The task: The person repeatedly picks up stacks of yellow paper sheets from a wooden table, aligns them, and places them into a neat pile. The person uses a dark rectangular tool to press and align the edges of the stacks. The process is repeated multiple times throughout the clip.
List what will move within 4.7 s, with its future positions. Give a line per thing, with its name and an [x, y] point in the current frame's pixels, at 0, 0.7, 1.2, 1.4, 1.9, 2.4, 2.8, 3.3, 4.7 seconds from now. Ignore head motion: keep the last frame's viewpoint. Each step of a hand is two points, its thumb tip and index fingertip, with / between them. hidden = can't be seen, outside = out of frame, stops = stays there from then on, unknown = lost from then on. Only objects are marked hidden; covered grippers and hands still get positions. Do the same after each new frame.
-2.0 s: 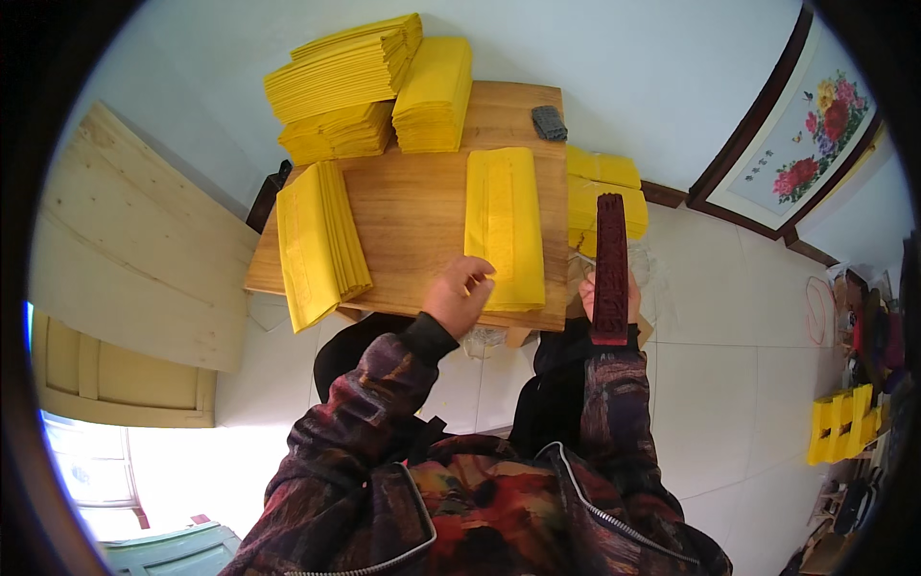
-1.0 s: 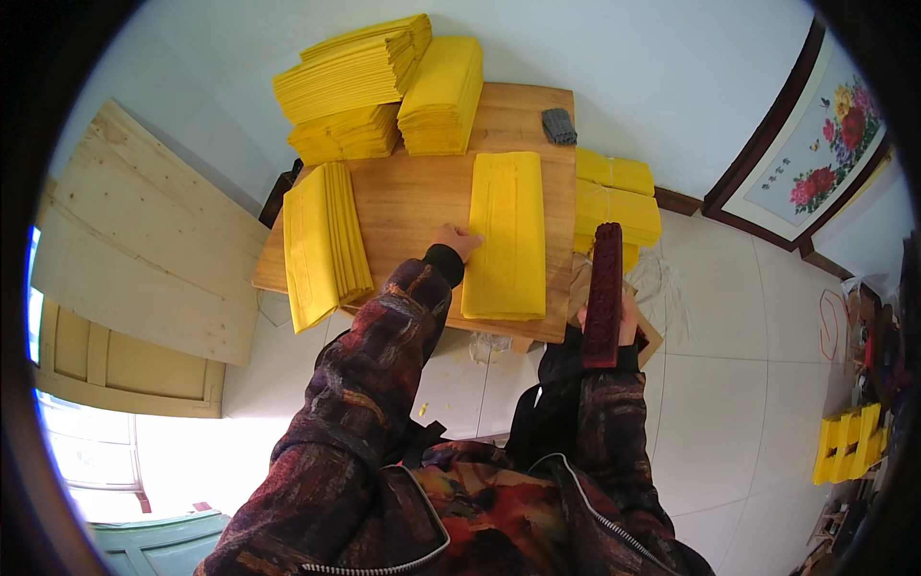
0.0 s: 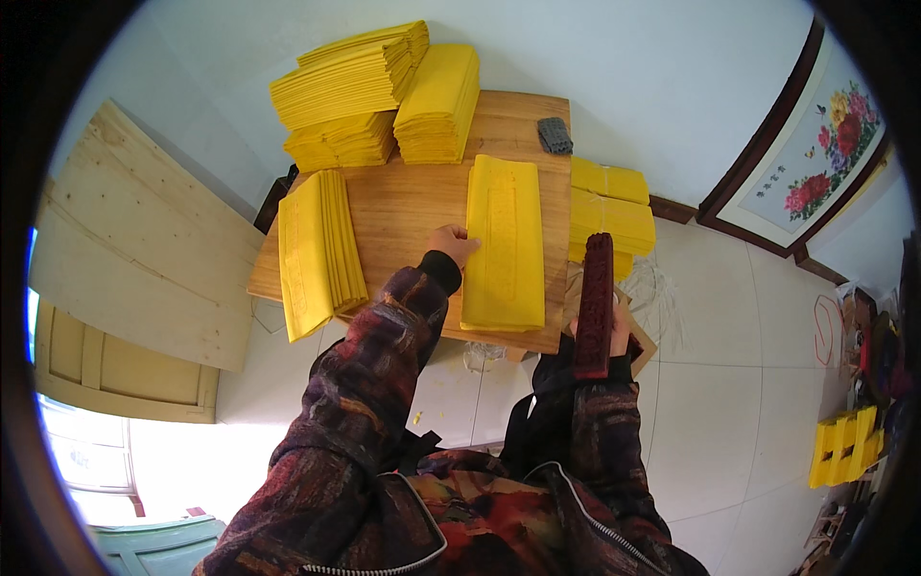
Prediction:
dark red wooden stamp block: [594, 307] [594, 308] [603, 301] [603, 303] [605, 303] [609, 307] [600, 306] [596, 292] [511, 241]
folded yellow paper sheet: [504, 242] [498, 234] [342, 225] [286, 244] [305, 257] [302, 229] stops
left hand: [478, 242]/[470, 242] [469, 244]/[471, 227] [320, 250]/[322, 221] [272, 262]/[273, 238] [281, 267]/[280, 255] [285, 300]/[292, 288] [288, 279]/[291, 272] [282, 274]/[283, 266] [293, 248]/[304, 235]
right hand: [613, 297]/[592, 292] [613, 298]/[592, 293] [620, 296]/[600, 298] [620, 296]/[600, 298] [614, 302]/[602, 296] [630, 301]/[605, 308] [623, 299]/[597, 308] [605, 280]/[593, 276] [504, 227]/[521, 220]

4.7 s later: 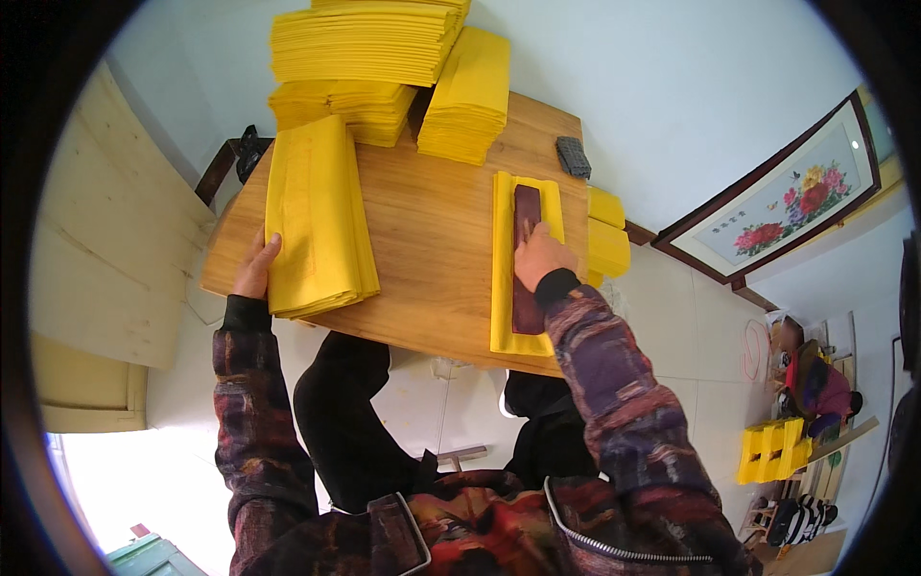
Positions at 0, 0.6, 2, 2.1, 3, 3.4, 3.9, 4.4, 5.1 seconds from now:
dark red wooden stamp block: [528, 259] [525, 255] [603, 334] [599, 332] [595, 325] [595, 329] [602, 332] [545, 258] [529, 260]
folded yellow paper sheet: [524, 264] [524, 264] [519, 259] [519, 257] [448, 214] [299, 190] [308, 216] stops
left hand: [273, 236]/[282, 219] [256, 245]/[278, 233] [487, 285]/[474, 278] [488, 280]/[476, 276] [400, 262]/[405, 206] [266, 233]/[263, 192] [267, 228]/[260, 207] [252, 238]/[269, 219] [257, 259]/[270, 232]
right hand: [524, 244]/[540, 240] [521, 238]/[537, 231] [618, 329]/[603, 318] [615, 328]/[600, 318] [610, 324]/[591, 321] [612, 324]/[590, 325] [617, 327]/[602, 323] [547, 239]/[560, 238] [527, 242]/[543, 241]

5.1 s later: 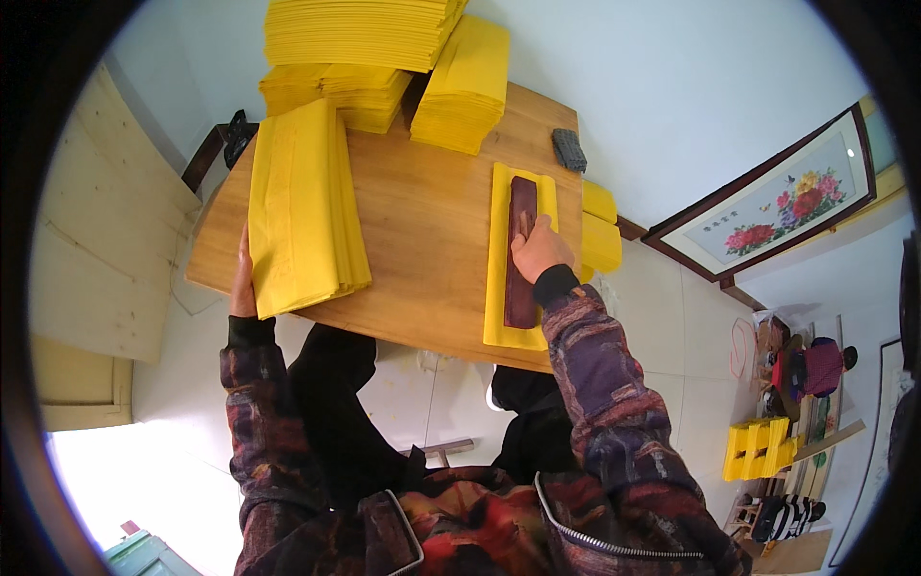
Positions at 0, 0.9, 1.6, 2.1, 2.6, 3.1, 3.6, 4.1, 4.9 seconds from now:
dark red wooden stamp block: [521, 252] [522, 251] [591, 256] [562, 272] [655, 350] [562, 396] [547, 382] [560, 365] hidden
folded yellow paper sheet: [518, 256] [518, 256] [527, 261] [514, 274] stops
left hand: [241, 248]/[254, 220] [233, 248]/[257, 222] [227, 247]/[259, 224] [204, 330]/[226, 307] [445, 367]/[454, 352] [417, 308]/[421, 304] [410, 321]/[417, 316] [422, 316]/[426, 308] [467, 324]/[466, 312]
right hand: [519, 234]/[536, 233] [517, 235]/[532, 229] [607, 241]/[588, 236] [586, 258]/[570, 256] [669, 345]/[658, 337] [571, 388]/[574, 398] [550, 376]/[554, 383] [570, 361]/[566, 367] [534, 311]/[537, 311]

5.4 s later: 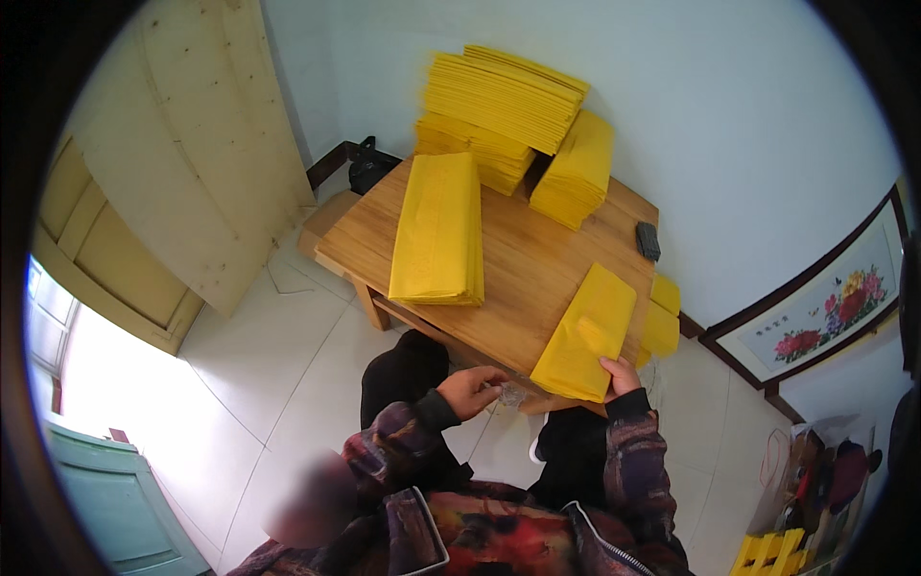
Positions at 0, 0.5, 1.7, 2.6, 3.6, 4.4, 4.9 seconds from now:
folded yellow paper sheet: [587, 333] [507, 250] hidden hidden hidden hidden hidden
stack of folded yellow paper: [439, 233] [439, 233] [451, 260] [502, 345] [527, 344] [518, 340] [525, 336]
left hand: [498, 390]/[505, 379] [378, 255]/[403, 247] [420, 238]/[426, 245] [470, 325]/[475, 322] [500, 329]/[498, 317] [495, 320]/[492, 309] [510, 308]/[511, 305]
right hand: [602, 355]/[594, 345] [554, 244]/[535, 215] [480, 248]/[477, 261] [543, 332]/[543, 322] [594, 327]/[551, 313] [575, 323]/[549, 312] [562, 321]/[560, 302]

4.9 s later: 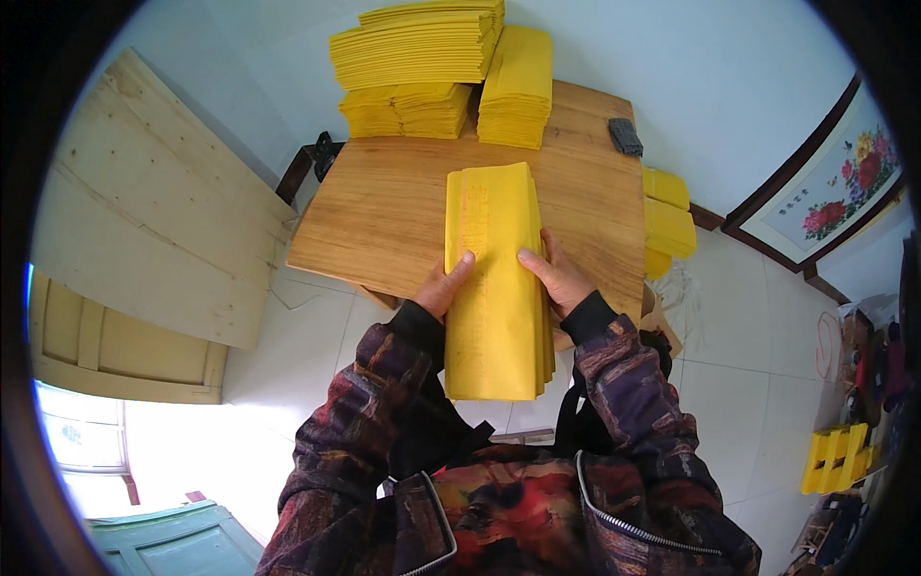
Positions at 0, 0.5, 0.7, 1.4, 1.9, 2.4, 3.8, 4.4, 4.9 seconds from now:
stack of folded yellow paper: [495, 279] [506, 135] [526, 145] [519, 178] [505, 170] [522, 246] [521, 252] [515, 255] [523, 260]
left hand: [468, 255]/[478, 249] [503, 193]/[447, 104] [500, 239]/[461, 167] [491, 229]/[481, 186] [466, 207]/[459, 178] [509, 214]/[507, 211] [472, 219]/[491, 224] [501, 251]/[481, 218] [482, 253]/[472, 237]
right hand: [525, 252]/[531, 230] [536, 168]/[571, 87] [531, 221]/[539, 162] [526, 214]/[541, 164] [516, 212]/[542, 158] [544, 215]/[530, 219] [575, 217]/[569, 202] [501, 213]/[520, 182] [509, 223]/[524, 191]

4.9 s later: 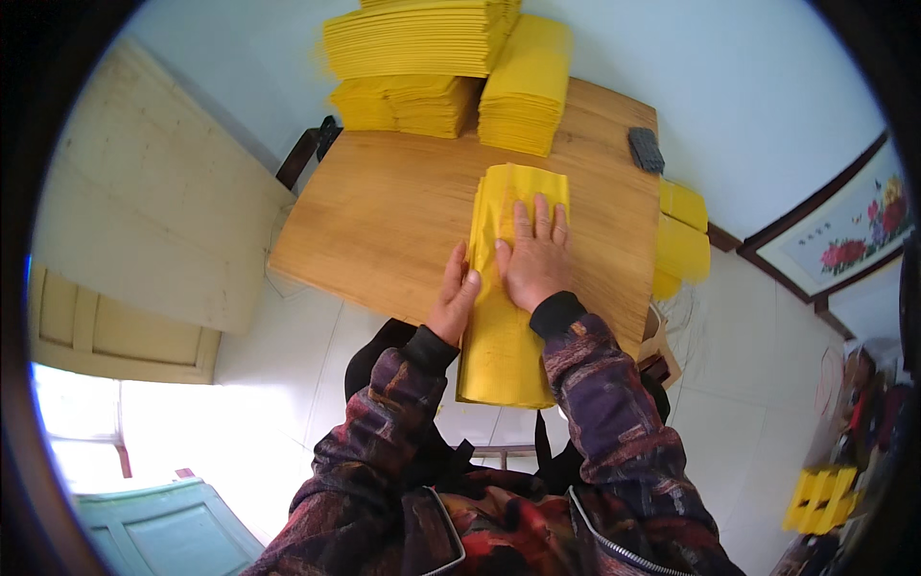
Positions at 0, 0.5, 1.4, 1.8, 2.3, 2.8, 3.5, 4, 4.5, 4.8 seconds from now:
stack of folded yellow paper: [515, 284] [522, 284] [518, 282] [512, 279] [486, 275] [484, 277] [490, 279] [488, 280] [493, 281] [496, 283]
left hand: [470, 274]/[463, 252] [497, 304]/[478, 264] [494, 304]/[477, 267] [480, 260]/[453, 229] [452, 257]/[458, 248] [416, 308]/[436, 311] [399, 315]/[432, 327] stops
right hand: [503, 242]/[525, 205] [513, 234]/[534, 199] [513, 257]/[529, 221] [535, 233]/[547, 206] [576, 322]/[573, 317] [522, 387]/[511, 386] [499, 381]/[492, 387] [496, 372]/[496, 374] [506, 380]/[507, 379] [509, 382]/[495, 378]

